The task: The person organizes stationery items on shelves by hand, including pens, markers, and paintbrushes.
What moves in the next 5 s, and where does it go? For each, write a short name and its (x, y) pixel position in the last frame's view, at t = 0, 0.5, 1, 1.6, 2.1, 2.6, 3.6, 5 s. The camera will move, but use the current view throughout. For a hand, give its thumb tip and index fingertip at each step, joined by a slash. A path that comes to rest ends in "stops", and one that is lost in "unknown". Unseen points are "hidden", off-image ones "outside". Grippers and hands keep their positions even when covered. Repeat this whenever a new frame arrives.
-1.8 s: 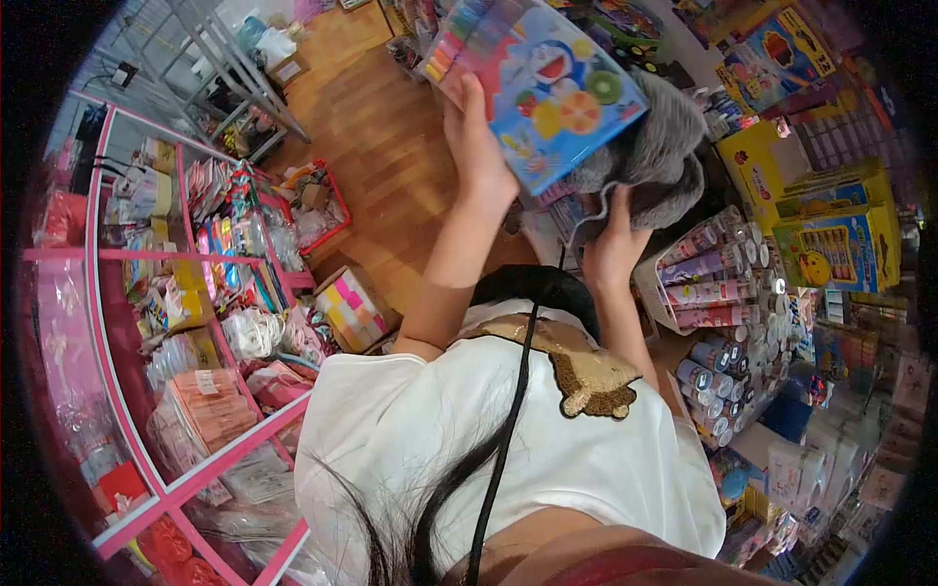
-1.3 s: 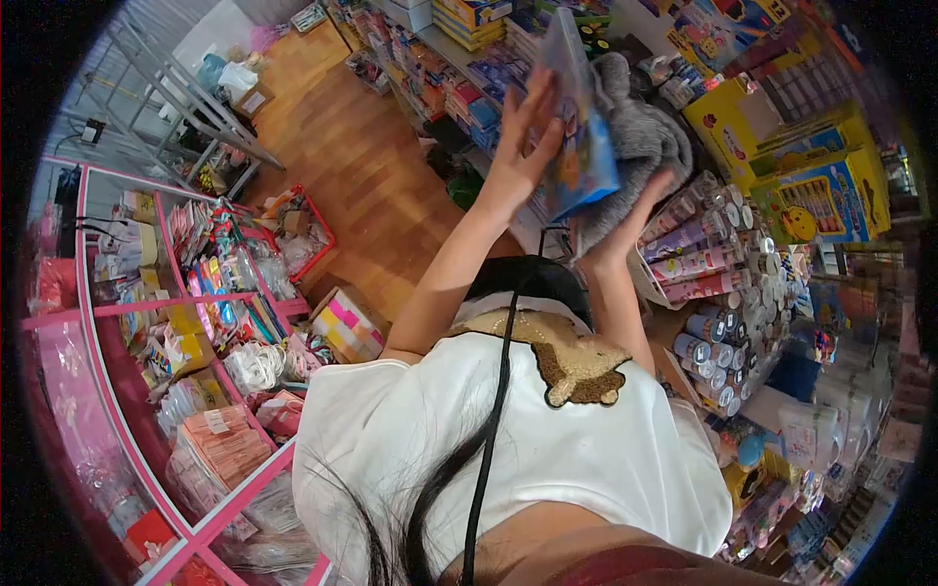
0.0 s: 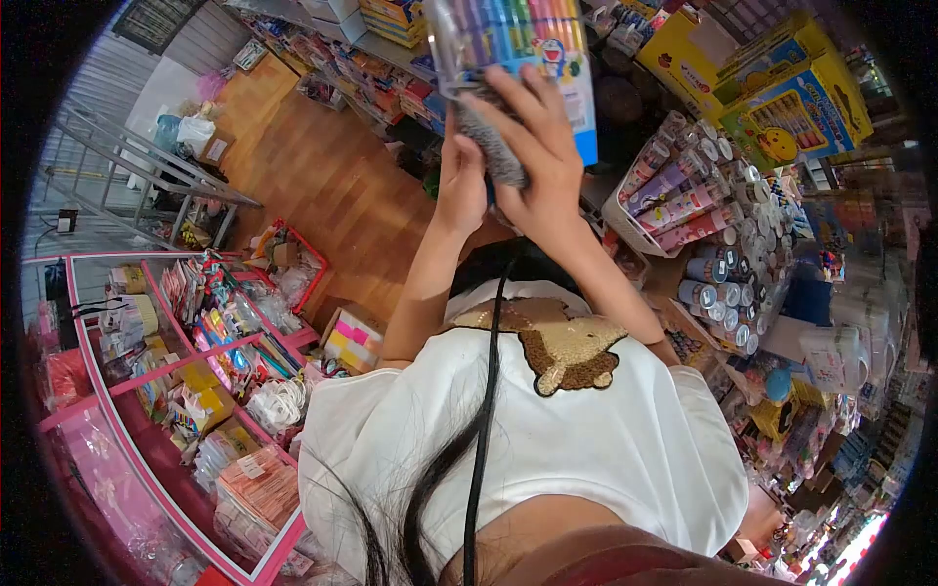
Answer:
grey cleaning cloth: (492, 139) (492, 136) (525, 142) (599, 195) (696, 265) (768, 310) (705, 381) (726, 425)
blue Doraemon marker pack: (516, 73) (499, 82) (494, 77) (639, 114) (723, 211) (760, 298) (793, 310) (793, 310)
blue Doraemon marker pack: hidden hidden hidden hidden hidden (853, 254) (851, 229) (839, 317)
left hand: (470, 128)/(462, 84) (453, 122)/(461, 81) (455, 128)/(457, 88) (568, 146)/(576, 115) (687, 241)/(694, 196) (741, 314)/(753, 277) (826, 228)/(836, 204) (859, 281)/(844, 283)
right hand: (505, 139)/(483, 88) (504, 137)/(493, 89) (533, 153)/(530, 109) (595, 204)/(606, 164) (683, 272)/(716, 243) (750, 307)/(780, 294) (704, 377)/(725, 371) (730, 416)/(747, 417)

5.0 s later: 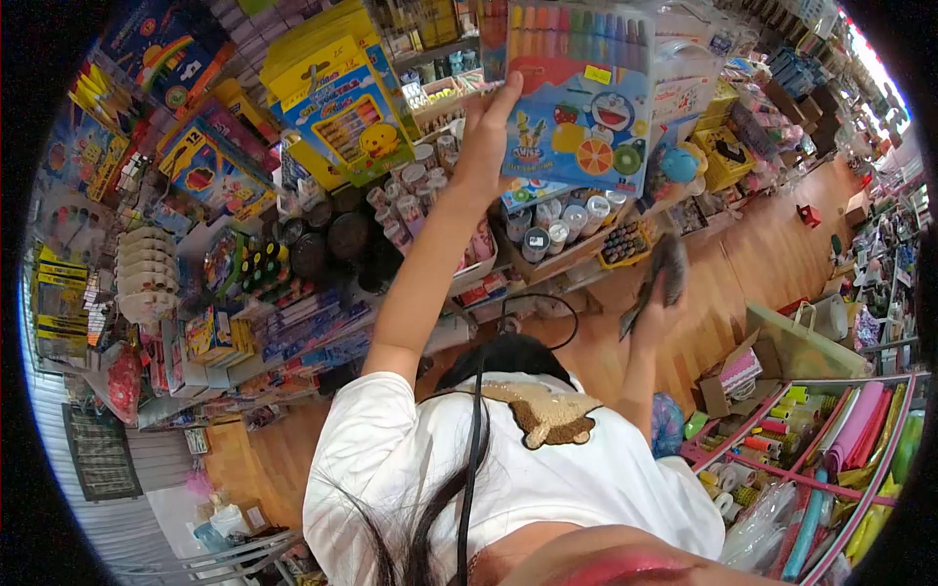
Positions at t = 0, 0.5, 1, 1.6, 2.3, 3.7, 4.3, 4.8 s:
grey cleaning cloth: (661, 278) (508, 226) (448, 235) (495, 190) (470, 271) (450, 271) (456, 297) (451, 311)
blue Doraemon marker pack: (577, 100) (523, 236) (475, 258) (480, 281) (437, 261) (404, 246) (406, 244) (415, 249)
left hand: (513, 79)/(533, 88) (475, 245)/(487, 206) (433, 262)/(442, 234) (441, 279)/(451, 255) (415, 276)/(425, 244) (359, 277)/(376, 248) (369, 281)/(383, 254) (376, 288)/(387, 258)
right hand: (653, 270)/(665, 247) (524, 232)/(492, 199) (461, 242)/(422, 212) (495, 220)/(472, 175) (480, 272)/(451, 234) (467, 296)/(419, 278) (468, 317)/(440, 276) (455, 323)/(431, 287)

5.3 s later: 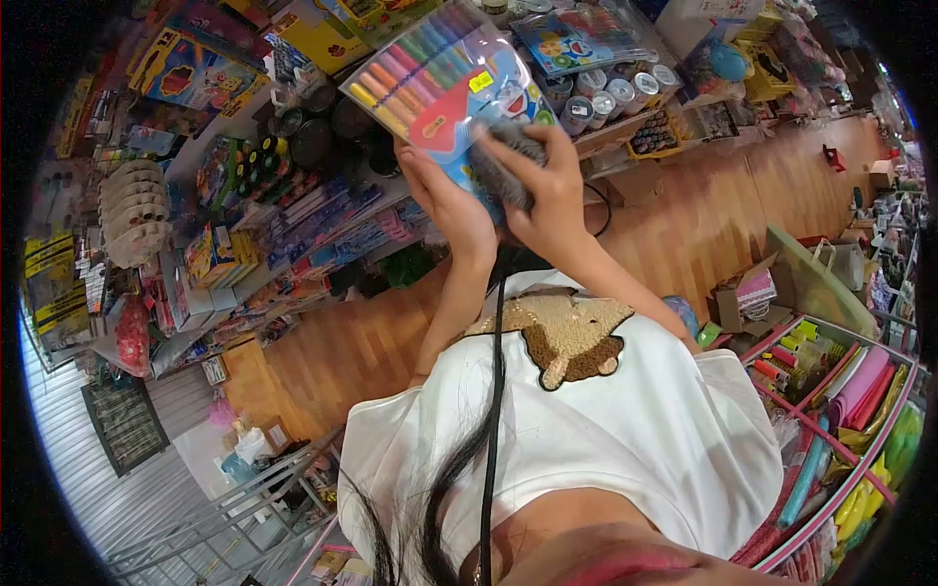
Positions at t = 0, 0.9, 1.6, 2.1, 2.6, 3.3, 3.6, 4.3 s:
grey cleaning cloth: (506, 164) (550, 49) (530, 127) (499, 174) (539, 203) (583, 240) (424, 157) (589, 140)
blue Doraemon marker pack: (451, 103) (536, 141) (467, 76) (426, 67) (571, 127) (530, 111) (581, 100) (551, 90)
left hand: (405, 149)/(410, 118) (524, 152)/(497, 107) (482, 131)/(454, 100) (424, 134)/(390, 111) (560, 190)/(605, 173) (522, 166)/(511, 138) (470, 188)/(433, 106) (640, 156)/(650, 99)
right hand: (510, 184)/(480, 137) (545, 76)/(523, 23) (525, 140)/(508, 85) (495, 180)/(476, 132) (698, 107)/(614, 88) (631, 133)/(601, 103) (669, 119)/(625, 87) (676, 139)/(602, 101)

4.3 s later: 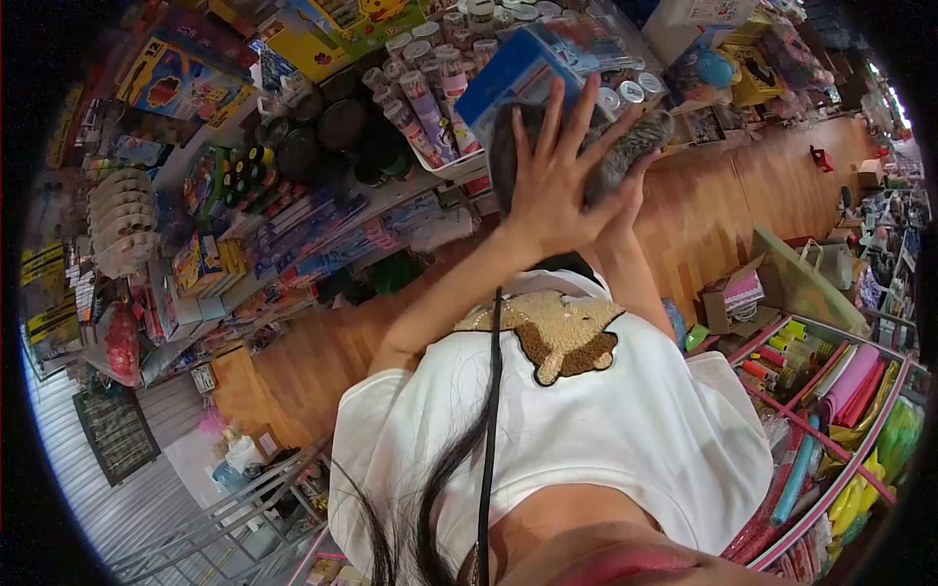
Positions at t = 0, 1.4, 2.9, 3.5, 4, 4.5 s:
grey cleaning cloth: (572, 154) (563, 54) (370, 147) (381, 183) (390, 189) (387, 190)
blue Doraemon marker pack: (535, 103) (586, 166) (668, 55) (569, 53) (584, 43) (584, 43)
left hand: (623, 170)/(634, 112) (578, 54)/(554, 29) (363, 140)/(365, 164) (374, 181)/(391, 182) (371, 194)/(405, 174) (367, 196)/(407, 178)
right hand: (660, 152)/(586, 112) (679, 146)/(609, 111) (727, 81)/(719, 65) (626, 78)/(594, 49) outside outside

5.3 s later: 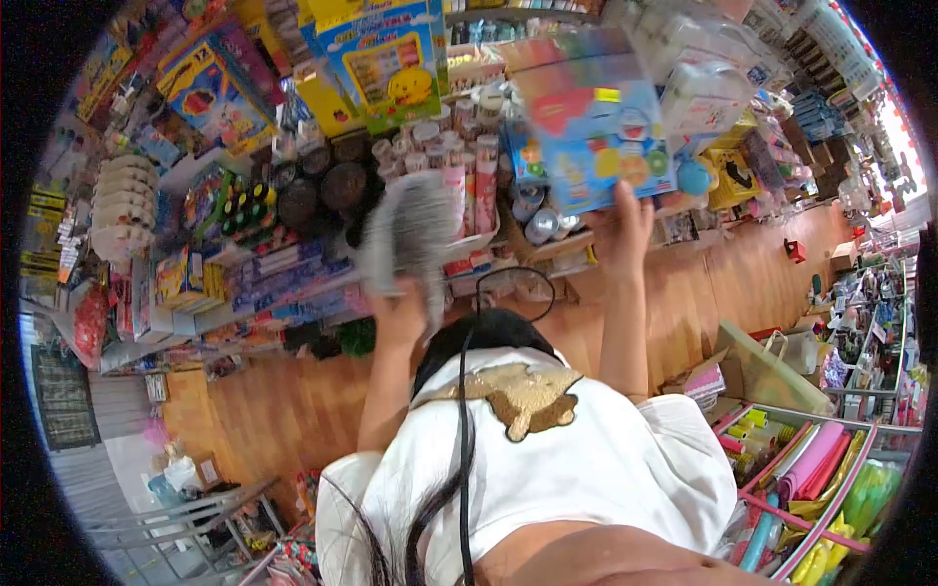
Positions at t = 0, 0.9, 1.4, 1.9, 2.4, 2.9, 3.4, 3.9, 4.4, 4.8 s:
grey cleaning cloth: (410, 237) (514, 193) (530, 227) (497, 234) (342, 277) (297, 291) (300, 274) (286, 301) (335, 334) (321, 316)
blue Doraemon marker pack: (591, 120) (462, 195) (473, 217) (440, 243) (347, 344) (257, 347) (243, 327) (250, 316) (288, 356) (291, 340)
left hand: (403, 265)/(389, 230) (474, 207)/(507, 148) (484, 231)/(530, 179) (478, 248)/(488, 196) (329, 278)/(318, 232) (319, 303)/(290, 256) (350, 295)/(339, 252) (330, 308)/(315, 272) (316, 281)/(306, 243) (298, 287)/(282, 266)
right hand: (621, 186)/(619, 161) (508, 263)/(504, 242) (507, 283)/(500, 261) (512, 267)/(504, 255) (427, 306)/(416, 300) (386, 317)/(371, 295) (384, 274)/(373, 256) (372, 275)/(365, 257) (369, 331)/(362, 317) (375, 311)/(368, 293)

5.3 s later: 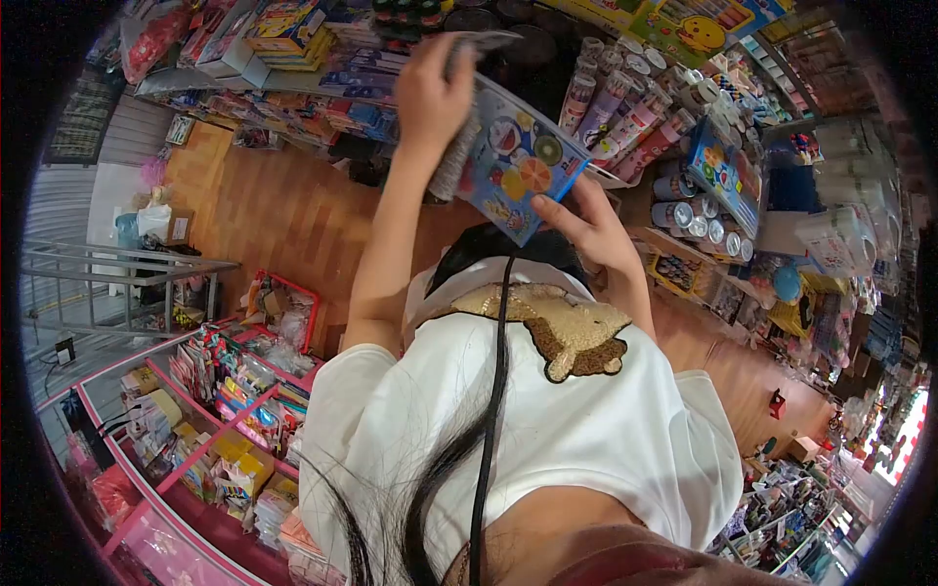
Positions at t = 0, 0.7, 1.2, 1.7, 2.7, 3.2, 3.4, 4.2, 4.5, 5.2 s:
grey cleaning cloth: (460, 114) (437, 136) (494, 72) (484, 90) (596, 124) (624, 133) (643, 188) (569, 161) (546, 133) (644, 105)
blue Doraemon marker pack: (506, 149) (517, 151) (510, 156) (528, 158) (511, 179) (546, 184) (542, 183) (520, 212) (529, 225) (563, 151)
left hand: (472, 52)/(467, 40) (424, 38)/(439, 64) (476, 66)/(470, 68) (555, 101)/(537, 91) (482, 65)/(550, 122) (539, 189)/(522, 149) (530, 173)/(513, 146) (519, 189)/(505, 167) (532, 197)/(524, 169) (527, 104)/(532, 116)
right hand: (537, 200)/(531, 171) (560, 205)/(554, 177) (544, 190)/(553, 164) (555, 190)/(562, 161) (592, 194)/(573, 172) (621, 183)/(600, 178) (709, 172)/(670, 160) (569, 183)/(581, 160) (562, 147)/(561, 125) (643, 122)/(654, 77)

